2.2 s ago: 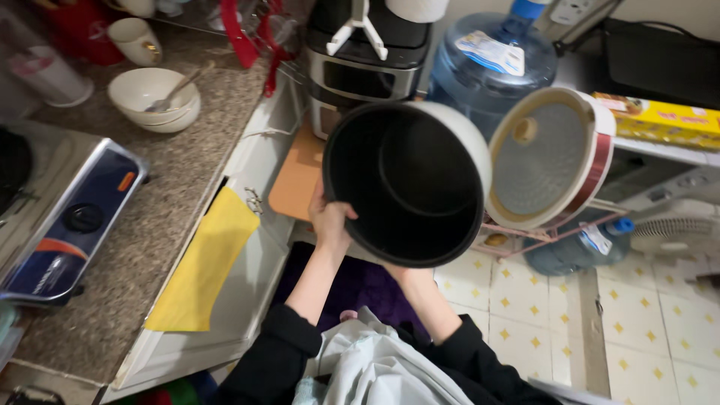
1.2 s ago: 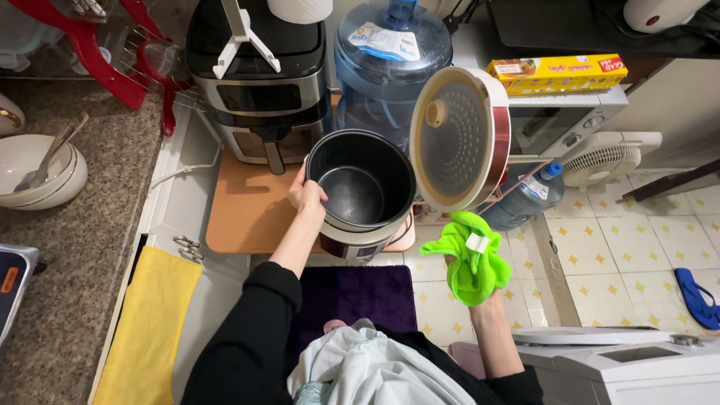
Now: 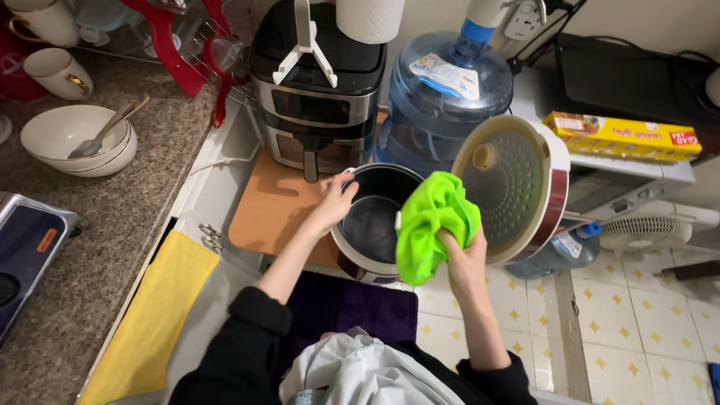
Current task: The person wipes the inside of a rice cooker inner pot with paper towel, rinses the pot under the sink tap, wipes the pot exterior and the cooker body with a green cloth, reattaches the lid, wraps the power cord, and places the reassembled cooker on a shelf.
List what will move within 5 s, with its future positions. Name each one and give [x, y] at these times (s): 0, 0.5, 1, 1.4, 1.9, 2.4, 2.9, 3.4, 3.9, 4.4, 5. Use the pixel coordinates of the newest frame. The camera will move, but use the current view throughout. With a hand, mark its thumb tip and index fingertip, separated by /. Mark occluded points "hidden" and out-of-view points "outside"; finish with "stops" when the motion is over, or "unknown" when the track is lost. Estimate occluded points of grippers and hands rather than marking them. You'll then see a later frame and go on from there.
black inner pot: [376, 214] [368, 201] [368, 201] [368, 201] [368, 201] hidden hidden hidden hidden hidden hidden
green cloth: [434, 225] [284, 62] [281, 32] [285, 43] stops
black power cord: [420, 264] [420, 264] [420, 264] [420, 264] [420, 264] [420, 264] [420, 264] [420, 264] [443, 228] [430, 232] [432, 225]
left hand: [360, 185]/[350, 169] [292, 83]/[267, 71] [283, 55]/[269, 55] [281, 62]/[237, 41] [366, 161]/[367, 145] [352, 185]/[329, 188] [337, 207]/[314, 194] [335, 206]/[304, 198] [343, 198]/[308, 196] [407, 195]/[395, 164] [395, 197]/[388, 170]
right hand: [441, 229]/[454, 207] [299, 90]/[297, 50] [266, 44]/[265, 15] [295, 76]/[300, 46] [501, 237]/[536, 239] [364, 247]/[366, 230] [349, 256]/[352, 239] [353, 252]/[349, 239] [455, 207]/[456, 198] [424, 219]/[420, 207] [424, 218]/[418, 207]

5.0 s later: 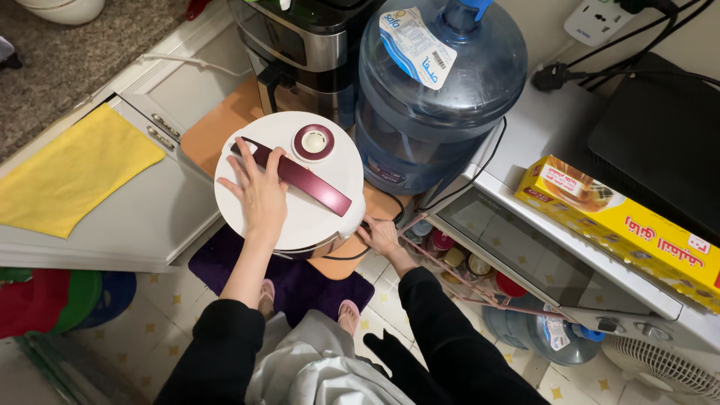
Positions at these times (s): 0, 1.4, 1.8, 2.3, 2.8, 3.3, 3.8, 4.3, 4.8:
maroon and white rice cooker with hinged lid: [290, 188] [280, 182] [276, 177] [281, 177] [283, 179] [286, 187] stops
black power cord: [369, 239] [369, 221] [371, 223] [390, 245] [416, 271] [404, 284] [333, 310] [153, 296] [40, 327]
left hand: [282, 185]/[281, 151] [288, 161]/[283, 159] [287, 155]/[275, 156] [291, 167]/[288, 162] [302, 166]/[294, 164] [367, 252]/[369, 234] [310, 259]/[322, 265] [68, 267]/[93, 263] outside
right hand: [356, 227]/[357, 212] [349, 234]/[356, 223] [352, 234]/[361, 223] [386, 250]/[398, 247] [418, 274]/[433, 270] [414, 283]/[424, 270] [336, 333]/[353, 310] [205, 323]/[211, 330] [72, 319]/[84, 336]

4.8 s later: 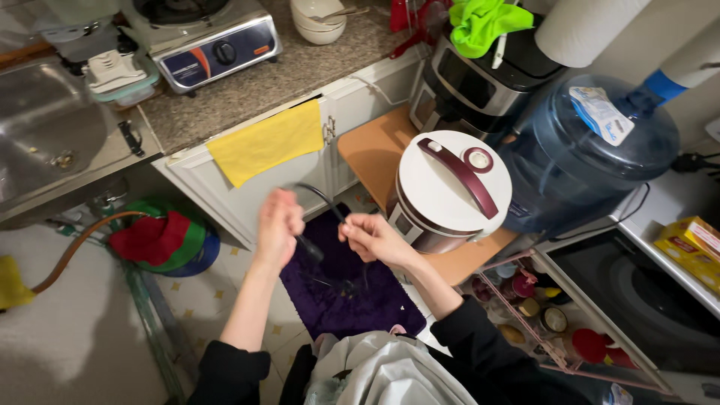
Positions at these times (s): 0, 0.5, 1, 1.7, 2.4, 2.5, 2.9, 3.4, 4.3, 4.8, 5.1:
black power cord: [319, 225] [315, 204] [328, 212] [343, 229] [340, 223] [335, 214] [302, 210] [259, 214] [315, 216] [285, 191] [273, 189]
left hand: [276, 192]/[283, 201] [325, 208]/[309, 197] [327, 190]/[324, 181] [337, 219]/[337, 215] [356, 224]/[357, 231] [352, 223]/[355, 229] [304, 193]/[315, 205] [252, 192]/[260, 193] [297, 175]/[306, 180] [280, 172]/[275, 175] [268, 160]/[270, 162]
right hand: [351, 225]/[349, 241] [347, 227]/[346, 235] [343, 245]/[346, 246] [366, 209]/[364, 213] [337, 196]/[340, 197] [332, 200]/[336, 194] [331, 215]/[326, 206] [388, 210]/[384, 203] [329, 244]/[329, 234] [360, 230]/[366, 247] [359, 244]/[368, 261]

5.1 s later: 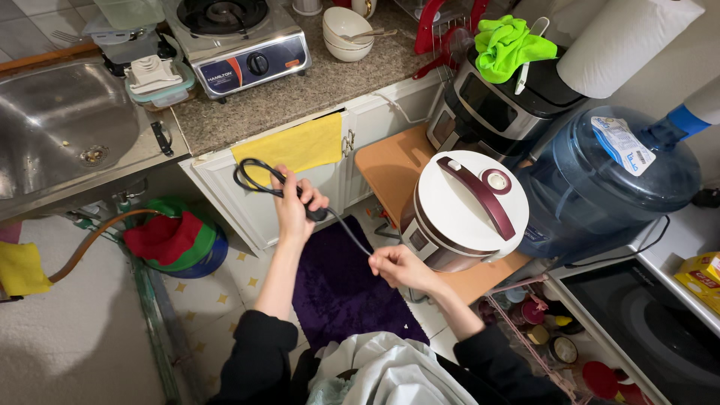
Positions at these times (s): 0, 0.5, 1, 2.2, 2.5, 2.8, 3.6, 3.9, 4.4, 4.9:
black power cord: [292, 197] [319, 217] [388, 237] [369, 237] [391, 240] [425, 246] [514, 247] [607, 266] outside outside
left hand: [291, 169]/[292, 171] [332, 202]/[333, 201] [402, 265]/[395, 244] [380, 225]/[382, 238] [397, 238]/[386, 241] [420, 242]/[421, 254] [541, 266]/[540, 269] [621, 269]/[625, 293] outside outside/[718, 236]
right hand: [372, 257]/[381, 274] [440, 256]/[445, 261] [404, 203]/[407, 216] [412, 237]/[400, 240] [437, 250]/[437, 236] [461, 255]/[472, 247] [535, 277]/[534, 249] [592, 309]/[639, 282] outside [719, 245]/outside

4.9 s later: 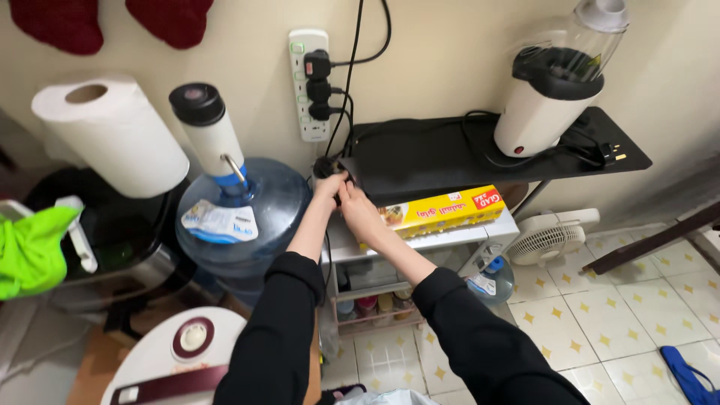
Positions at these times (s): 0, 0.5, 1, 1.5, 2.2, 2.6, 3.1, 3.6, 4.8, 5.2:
maroon and white rice cooker with hinged lid: [180, 366] [180, 366] [180, 366] [180, 366] [180, 366] [180, 366] [206, 376] [222, 377] [218, 383] [283, 381]
black power cord: [342, 180] [348, 167] [355, 171] hidden hidden hidden hidden hidden hidden hidden
left hand: [348, 169]/[349, 174] [358, 164]/[338, 164] [359, 177]/[346, 177] [355, 179]/[352, 177] [319, 254]/[317, 248] [106, 403]/outside outside/[120, 403] outside outside outside/[164, 356]
right hand: [344, 206]/[342, 178] [350, 194]/[355, 195] [355, 194]/[360, 195] [353, 208]/[362, 209] [343, 266]/[344, 257] [272, 338]/[283, 322] [245, 368]/[255, 352] [275, 373]/[271, 372] [286, 373]/[281, 361] [421, 385]/[381, 338]

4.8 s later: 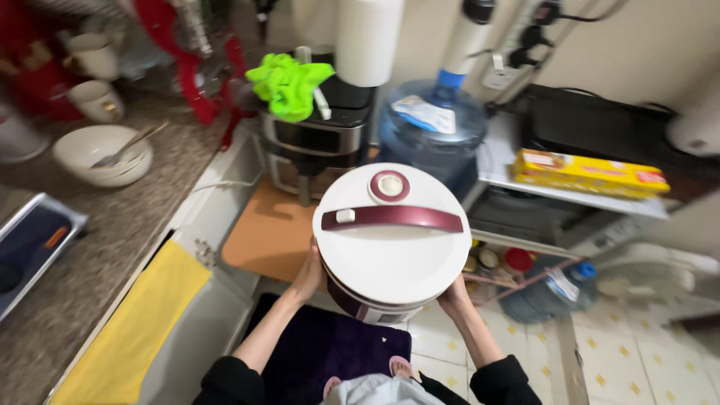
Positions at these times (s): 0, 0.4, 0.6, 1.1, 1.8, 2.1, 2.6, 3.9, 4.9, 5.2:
maroon and white rice cooker with hinged lid: [391, 242] [512, 221] [567, 215] [707, 163] [707, 101] [709, 84] [709, 78] outside stops
black power cord: hidden hidden hidden hidden hidden hidden hidden [529, 140] [517, 127] [546, 105]
left hand: [314, 247]/[325, 231] [428, 197]/[441, 173] [493, 176]/[499, 153] [650, 131]/[624, 103] [664, 88]/[639, 55] [661, 87]/[634, 47] [658, 72]/[628, 42] [517, 150]/[507, 129] [501, 136]/[507, 134] [526, 120]/[535, 113]
right hand: [445, 255]/[431, 251] [625, 264]/[568, 239] [693, 266]/[619, 236] outside outside outside/[719, 100] outside/[703, 89] [686, 144]/[693, 143] [624, 165]/[628, 163] [620, 141]/[621, 134]

